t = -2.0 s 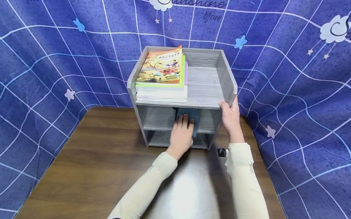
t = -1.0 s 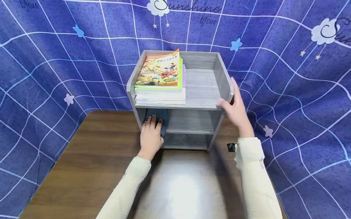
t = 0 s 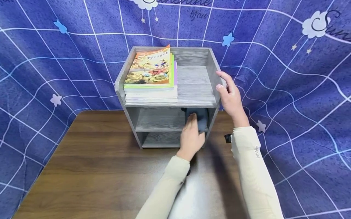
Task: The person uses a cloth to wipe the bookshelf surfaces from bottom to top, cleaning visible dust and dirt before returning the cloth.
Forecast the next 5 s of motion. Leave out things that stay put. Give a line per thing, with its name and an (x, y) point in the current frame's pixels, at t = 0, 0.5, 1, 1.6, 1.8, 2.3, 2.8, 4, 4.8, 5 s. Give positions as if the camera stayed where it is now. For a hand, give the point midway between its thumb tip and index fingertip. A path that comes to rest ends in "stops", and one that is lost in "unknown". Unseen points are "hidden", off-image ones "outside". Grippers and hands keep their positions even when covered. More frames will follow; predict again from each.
dark gray and pink cleaning cloth: (197, 117) (205, 116) (206, 115) (211, 116) (209, 117) (201, 117) (204, 116) (201, 114) (154, 112) (152, 113)
left hand: (194, 122) (204, 117) (204, 115) (206, 115) (204, 120) (202, 123) (204, 117) (196, 107) (148, 107) unknown

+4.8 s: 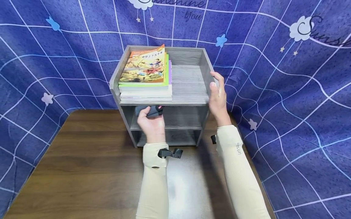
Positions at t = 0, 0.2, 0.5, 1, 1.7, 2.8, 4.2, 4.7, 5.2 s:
dark gray and pink cleaning cloth: (149, 111) (147, 112) (144, 113) (193, 113) (195, 111) (143, 111) (157, 118) stops

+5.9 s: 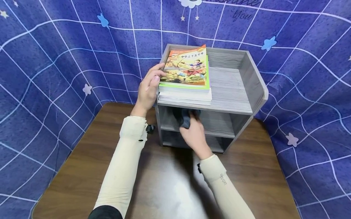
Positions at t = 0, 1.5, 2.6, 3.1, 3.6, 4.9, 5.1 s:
dark gray and pink cleaning cloth: (184, 116) (165, 114) (166, 117) (198, 140) (222, 92) (219, 71) (219, 66)
right hand: (180, 120) (160, 114) (162, 119) (205, 134) (210, 103) (210, 76) (211, 73)

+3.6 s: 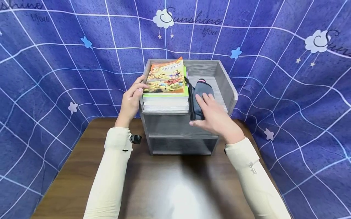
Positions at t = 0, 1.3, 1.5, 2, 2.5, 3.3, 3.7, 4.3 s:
dark gray and pink cleaning cloth: (200, 97) (197, 79) (196, 75) (197, 76) (199, 86) (199, 92) (199, 77) (206, 75)
right hand: (190, 108) (189, 85) (190, 82) (191, 86) (191, 96) (192, 102) (192, 89) (200, 80)

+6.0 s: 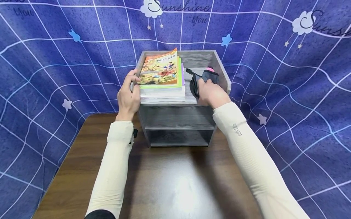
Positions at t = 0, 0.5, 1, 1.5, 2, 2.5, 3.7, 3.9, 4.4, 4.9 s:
dark gray and pink cleaning cloth: (206, 81) (206, 87) (206, 84) (205, 83) (205, 84) (207, 91) (140, 50) (126, 50) (129, 73) (129, 72)
left hand: (133, 83) (134, 83) (135, 82) (135, 81) (136, 81) (135, 78) (140, 110) stops
right hand: (198, 92) (202, 100) (202, 97) (203, 97) (204, 98) (208, 104) (150, 46) (140, 50) (131, 64) (128, 70)

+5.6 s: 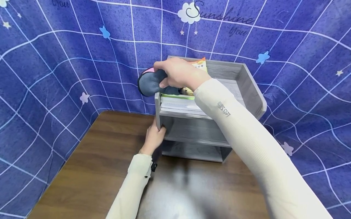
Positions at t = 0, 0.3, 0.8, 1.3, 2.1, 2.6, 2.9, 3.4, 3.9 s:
dark gray and pink cleaning cloth: (155, 83) (158, 76) (165, 61) (177, 57) (220, 60) (237, 61) (241, 60) (243, 63) (250, 73)
right hand: (154, 80) (159, 72) (167, 63) (182, 60) (227, 61) (242, 61) (242, 62) (245, 64) (252, 78)

